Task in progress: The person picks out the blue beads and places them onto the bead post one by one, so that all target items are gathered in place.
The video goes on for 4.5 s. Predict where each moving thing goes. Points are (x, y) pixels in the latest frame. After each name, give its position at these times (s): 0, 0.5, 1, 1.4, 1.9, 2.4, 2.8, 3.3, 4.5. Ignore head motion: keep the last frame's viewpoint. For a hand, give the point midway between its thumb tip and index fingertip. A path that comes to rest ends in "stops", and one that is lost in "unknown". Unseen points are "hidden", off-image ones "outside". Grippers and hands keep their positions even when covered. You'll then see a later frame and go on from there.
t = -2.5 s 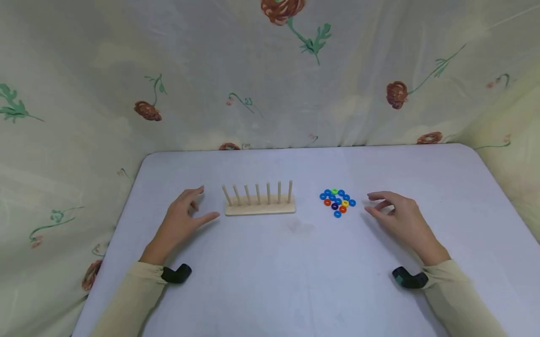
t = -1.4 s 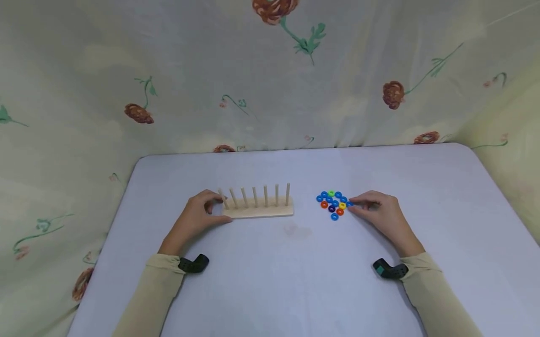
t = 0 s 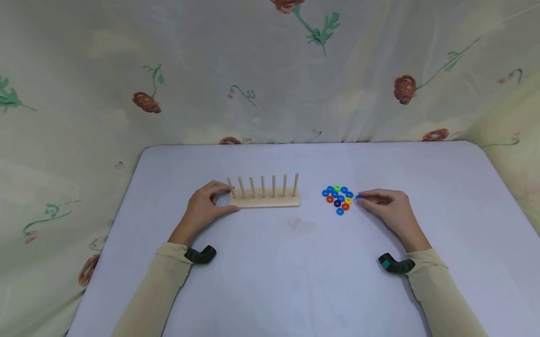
blue ring bead: (359, 197) (357, 196) (344, 190) (327, 180) (301, 170) (273, 170) (253, 172) (230, 175) (229, 178)
right hand: (358, 196) (356, 196) (343, 189) (328, 180) (305, 171) (276, 170) (257, 172) (236, 175) (235, 178)

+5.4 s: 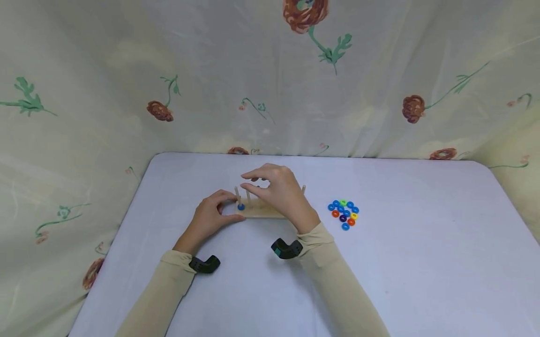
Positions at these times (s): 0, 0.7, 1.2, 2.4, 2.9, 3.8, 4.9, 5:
blue ring bead: (345, 227) (345, 227) (345, 227) (346, 225) (347, 223) (346, 220) (319, 192) (311, 190)
right hand: (250, 181) (295, 185) (327, 199) (346, 224) (346, 222) (346, 219) (320, 193) (313, 191)

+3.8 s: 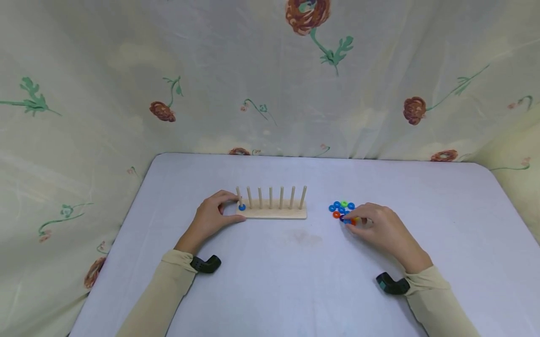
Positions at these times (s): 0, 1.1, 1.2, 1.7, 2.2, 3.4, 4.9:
blue ring bead: (347, 221) (320, 193) (313, 190) (275, 187) (247, 186) (237, 188) (241, 205)
right hand: (347, 220) (321, 194) (314, 191) (278, 188) (253, 187) (243, 187) (258, 177)

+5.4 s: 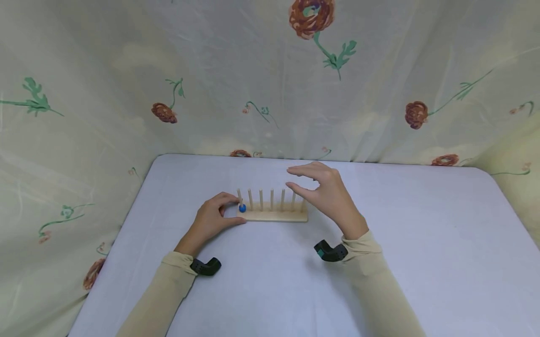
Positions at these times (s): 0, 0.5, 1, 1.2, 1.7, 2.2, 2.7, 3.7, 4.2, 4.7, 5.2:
blue ring bead: (357, 214) (357, 214) (357, 214) (357, 214) (357, 214) (357, 215) (358, 216) (359, 216) (356, 213) (346, 203) (321, 193)
right hand: (292, 178) (326, 185) (347, 200) (352, 204) (363, 212) (358, 213) (358, 214) (358, 214) (355, 212) (345, 204) (322, 193)

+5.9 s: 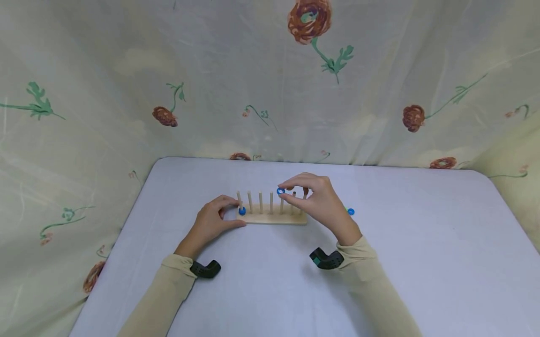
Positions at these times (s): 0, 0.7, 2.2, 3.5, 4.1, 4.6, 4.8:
blue ring bead: (280, 191) (249, 191) (239, 194) (241, 209) stops
right hand: (285, 192) (255, 191) (244, 191) (255, 187) (292, 185) (325, 193) (334, 198)

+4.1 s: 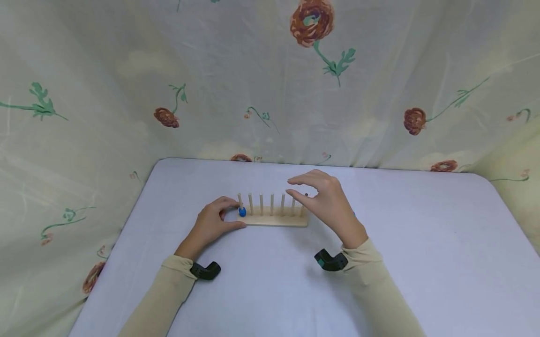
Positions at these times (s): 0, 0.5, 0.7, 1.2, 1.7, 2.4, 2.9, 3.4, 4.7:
blue ring bead: hidden hidden hidden hidden (352, 212) (352, 213) (353, 212) (354, 211) (326, 187)
right hand: (293, 187) (326, 195) (335, 200) (350, 207) (352, 211) (352, 212) (354, 211) (354, 210) (327, 188)

